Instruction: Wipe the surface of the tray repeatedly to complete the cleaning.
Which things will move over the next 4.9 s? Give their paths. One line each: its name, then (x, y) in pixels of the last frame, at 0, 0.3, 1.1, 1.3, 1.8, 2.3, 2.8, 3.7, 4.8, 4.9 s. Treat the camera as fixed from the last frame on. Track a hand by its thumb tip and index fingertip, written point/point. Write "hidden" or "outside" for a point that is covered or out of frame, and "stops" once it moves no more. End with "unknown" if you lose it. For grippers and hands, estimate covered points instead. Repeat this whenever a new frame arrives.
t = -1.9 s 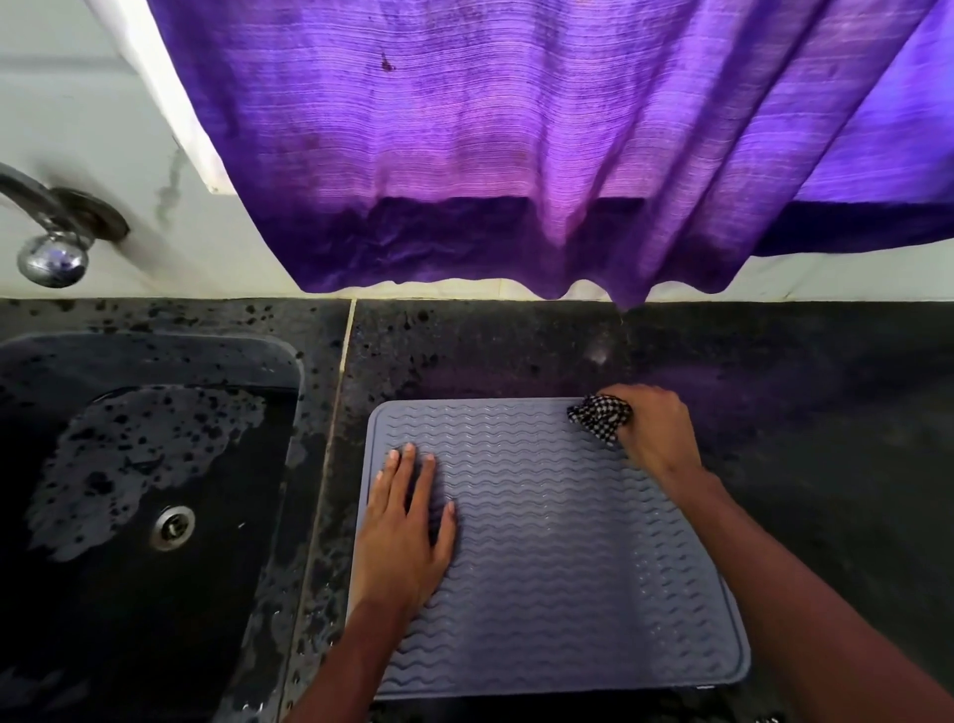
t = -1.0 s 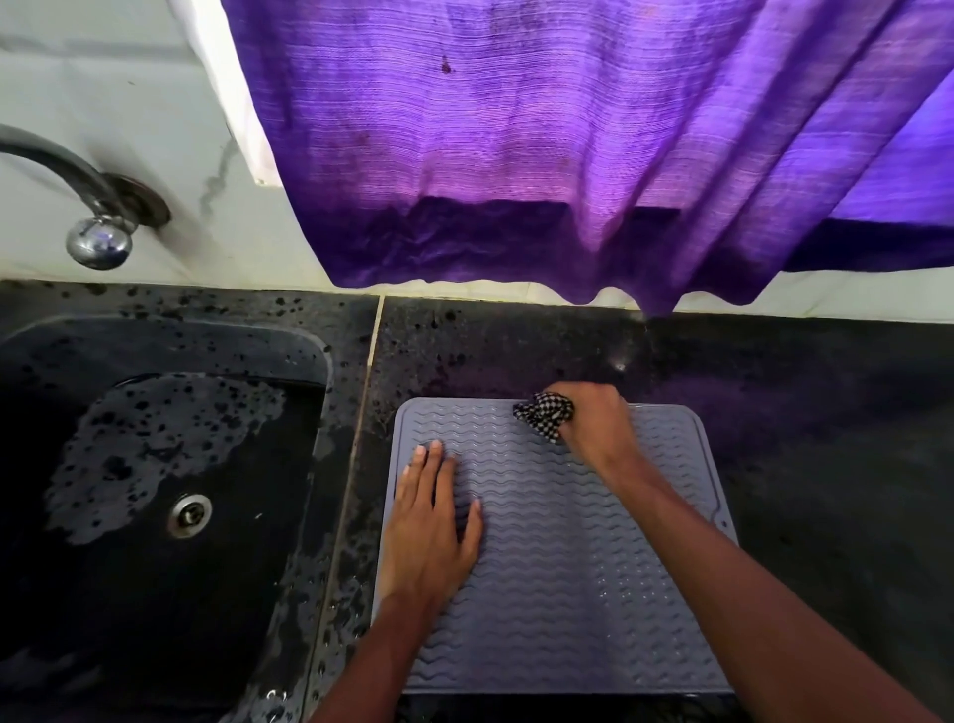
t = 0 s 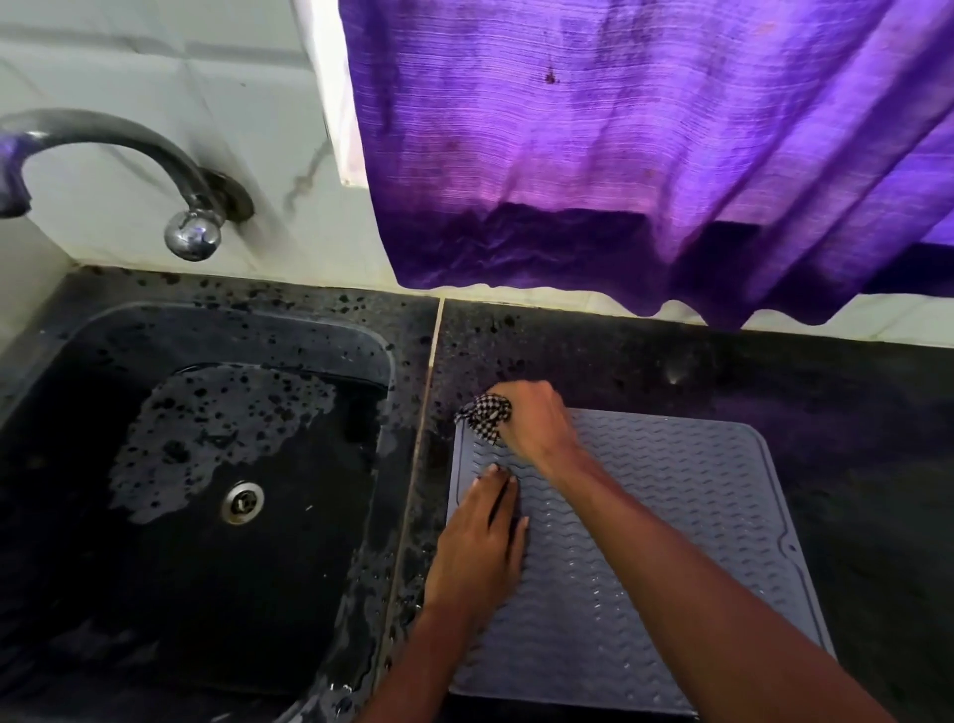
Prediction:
black and white checkered cloth: (486, 416) (480, 423) (490, 470) (523, 468) (592, 466) (707, 465) (737, 486) (699, 504) (556, 503) (557, 502)
left hand: (522, 515)/(509, 480) (486, 503)/(483, 491) (481, 509)/(473, 471) (507, 508)/(486, 463) (514, 510)/(487, 463) (515, 508)/(491, 461) (517, 506)/(500, 457) (505, 512)/(490, 480) (502, 508)/(493, 475) (491, 506)/(487, 471)
right hand: (506, 422)/(486, 409) (501, 424)/(482, 409) (508, 468)/(490, 457) (533, 469)/(520, 452) (596, 477)/(583, 445) (698, 470)/(696, 453) (754, 499)/(726, 463) (714, 516)/(699, 486) (567, 511)/(551, 481) (574, 505)/(552, 481)

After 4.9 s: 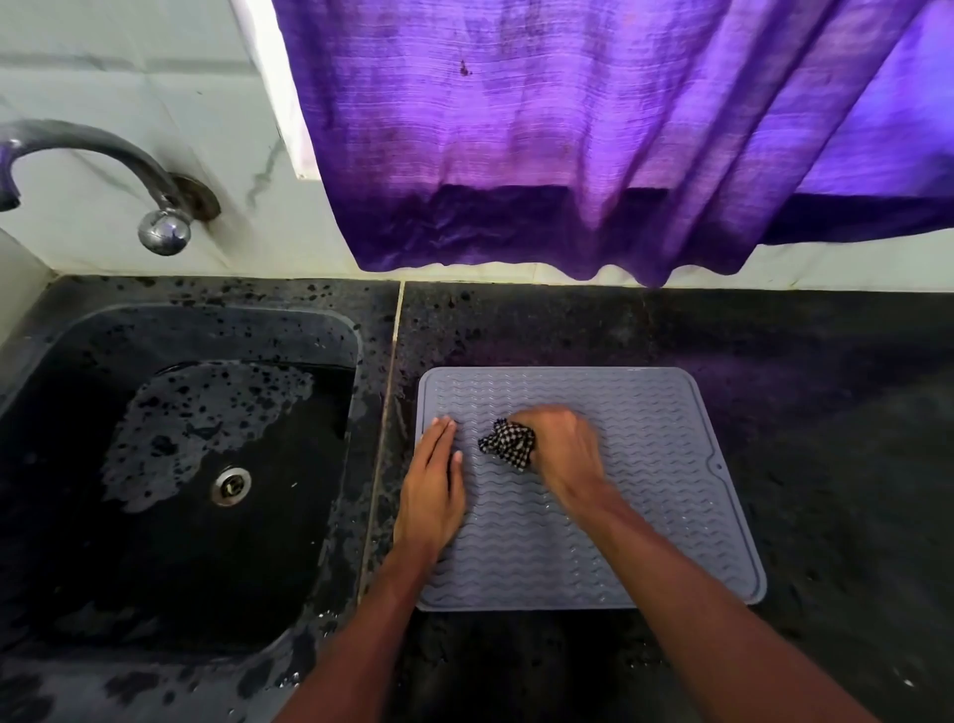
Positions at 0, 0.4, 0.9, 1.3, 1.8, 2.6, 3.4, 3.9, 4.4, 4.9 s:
black and white checkered cloth: (510, 443) (483, 437) (451, 420) (448, 423) (448, 450) (498, 466) (573, 456) (617, 450) (659, 446) (672, 456)
left hand: (453, 453)/(449, 424) (433, 448)/(429, 412) (427, 468)/(417, 406) (423, 467)/(412, 408) (432, 473)/(421, 414) (460, 465)/(460, 428) (467, 457)/(457, 427) stops
right hand: (525, 444)/(505, 425) (507, 435)/(482, 423) (468, 413)/(453, 409) (465, 419)/(447, 411) (461, 448)/(444, 441) (509, 485)/(496, 449) (575, 453)/(569, 437) (629, 460)/(609, 431) (662, 451)/(647, 420) (683, 465)/(663, 437)

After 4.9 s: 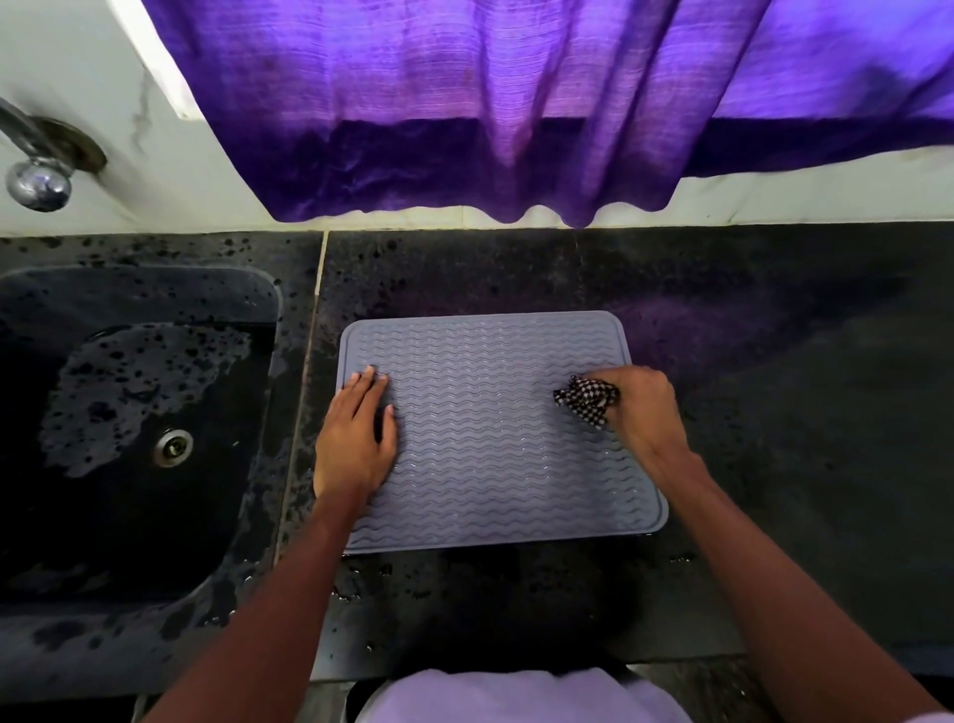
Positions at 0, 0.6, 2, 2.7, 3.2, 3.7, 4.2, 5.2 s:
black and white checkered cloth: (587, 398) (557, 418) (391, 424) (367, 433) (431, 419) (475, 404) (559, 409) (618, 419)
left hand: (386, 409)/(379, 380) (371, 410)/(374, 393) (325, 402)/(324, 364) (331, 399)/(339, 373) (360, 404)/(356, 378) (366, 405)/(363, 385) (369, 406)/(365, 388) (380, 422)/(374, 402)
right hand: (598, 407)/(579, 380) (561, 425)/(549, 398) (412, 427)/(397, 411) (379, 437)/(357, 423) (447, 425)/(429, 409) (487, 408)/(476, 393) (577, 417)/(560, 402) (633, 431)/(619, 413)

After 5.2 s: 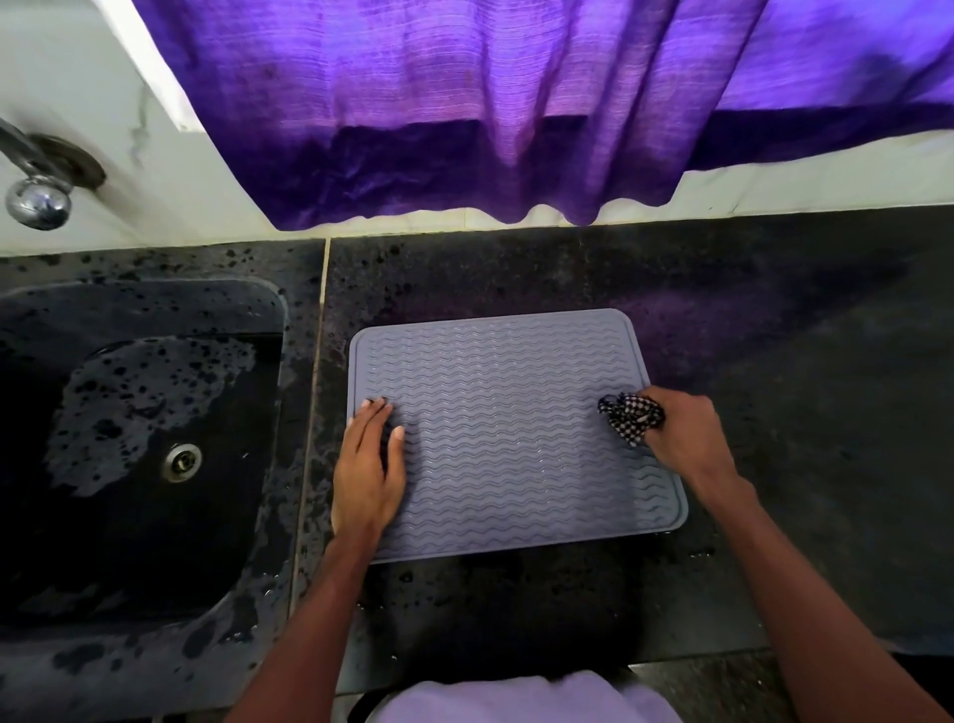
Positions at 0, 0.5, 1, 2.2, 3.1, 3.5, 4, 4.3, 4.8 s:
black and white checkered cloth: (632, 416) (536, 427) (382, 445) (469, 433) (637, 410) (589, 415) (654, 416) (636, 431) (584, 434)
left hand: (394, 429)/(386, 409) (387, 428)/(388, 405) (345, 429)/(335, 393) (379, 427)/(378, 406) (381, 428)/(381, 409) (381, 428)/(381, 409) (382, 429)/(382, 410) (381, 442)/(380, 423) (383, 444)/(383, 424)
right hand: (648, 427)/(633, 409) (541, 431)/(532, 413) (403, 443)/(392, 437) (473, 436)/(468, 416) (656, 417)/(633, 396) (607, 424)/(583, 406) (672, 423)/(658, 413) (663, 448)/(637, 417) (595, 443)/(581, 422)

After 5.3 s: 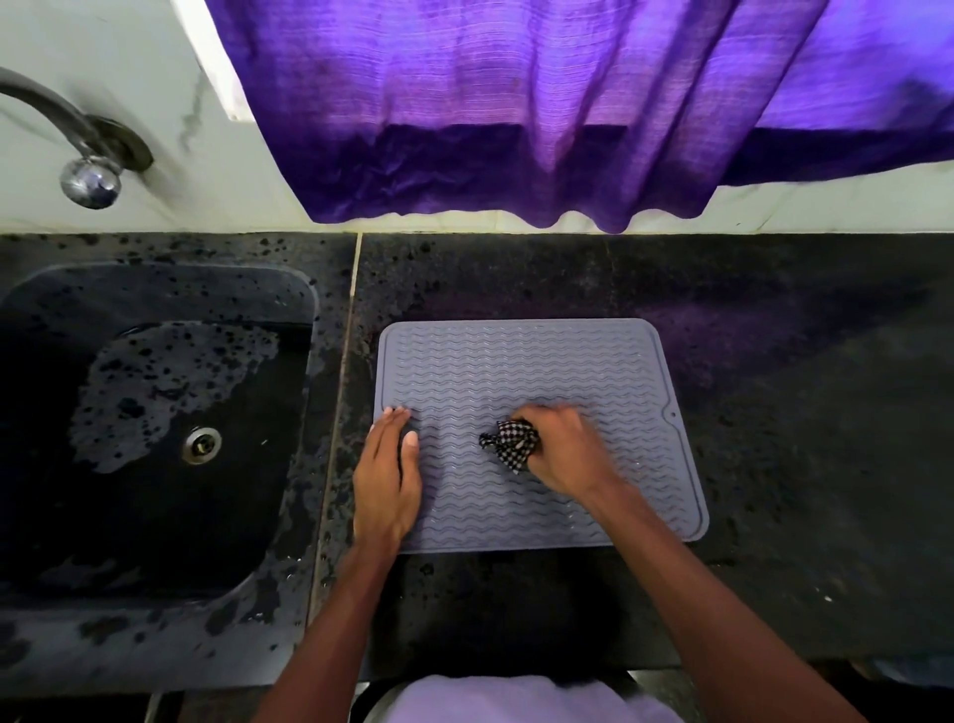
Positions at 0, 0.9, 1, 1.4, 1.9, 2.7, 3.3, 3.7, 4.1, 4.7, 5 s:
black and white checkered cloth: (511, 443) (436, 443) (454, 441) (541, 433) (526, 428) (635, 430) (656, 428) (464, 448) (417, 449) (514, 440) (531, 437)
left hand: (408, 432)/(408, 413) (401, 434)/(393, 401) (402, 433)/(393, 399) (404, 435)/(396, 402) (431, 443)/(425, 415) (428, 440)/(422, 418) (394, 438)/(399, 419) (384, 441)/(387, 418) (392, 441)/(388, 411) (394, 441)/(385, 413) (424, 441)/(415, 416)
right hand: (514, 445)/(509, 429) (444, 446)/(434, 427) (460, 444)/(453, 427) (546, 442)/(537, 422) (534, 437)/(528, 421) (640, 439)/(628, 414) (676, 450)/(657, 417) (486, 461)/(461, 435) (434, 450)/(421, 433) (513, 445)/(511, 428) (537, 441)/(530, 425)

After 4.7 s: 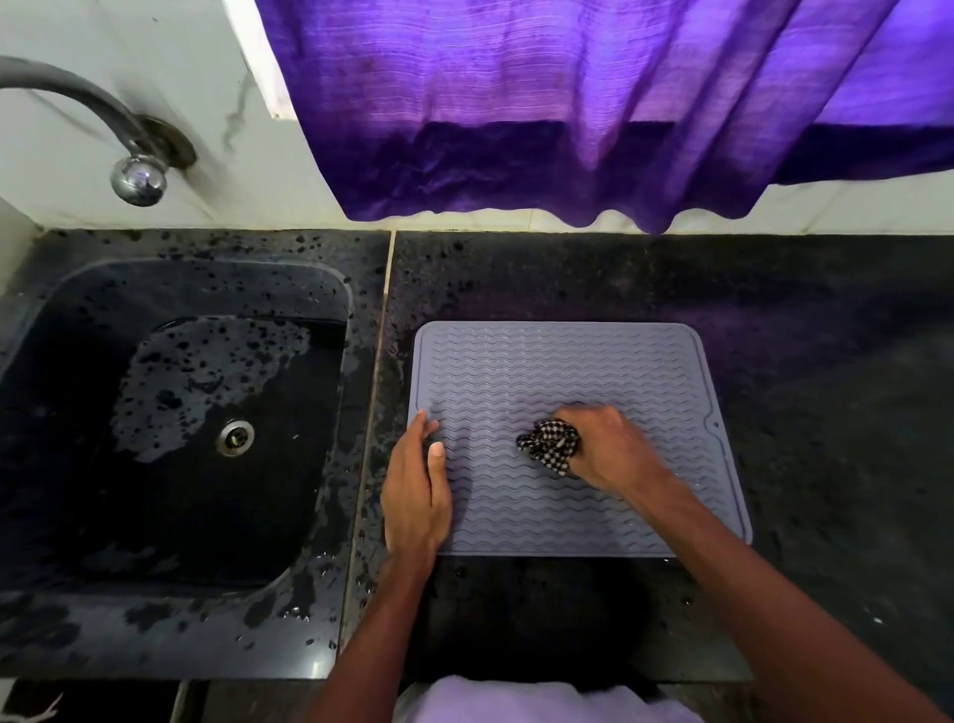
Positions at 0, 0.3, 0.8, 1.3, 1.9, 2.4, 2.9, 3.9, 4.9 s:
black and white checkered cloth: (550, 444) (568, 442) (609, 452) (716, 437) (698, 404) (699, 370) (624, 370) (639, 373) (642, 367)
left hand: (431, 442)/(421, 414) (460, 443)/(451, 417) (464, 445)/(455, 413) stops
right hand: (550, 450)/(548, 432) (574, 447)/(567, 430) (598, 452)/(607, 439) (728, 451)/(720, 424) (715, 419)/(710, 396) (710, 383)/(714, 371) (633, 388)/(630, 375) (650, 397)/(648, 387) (654, 396)/(653, 369)

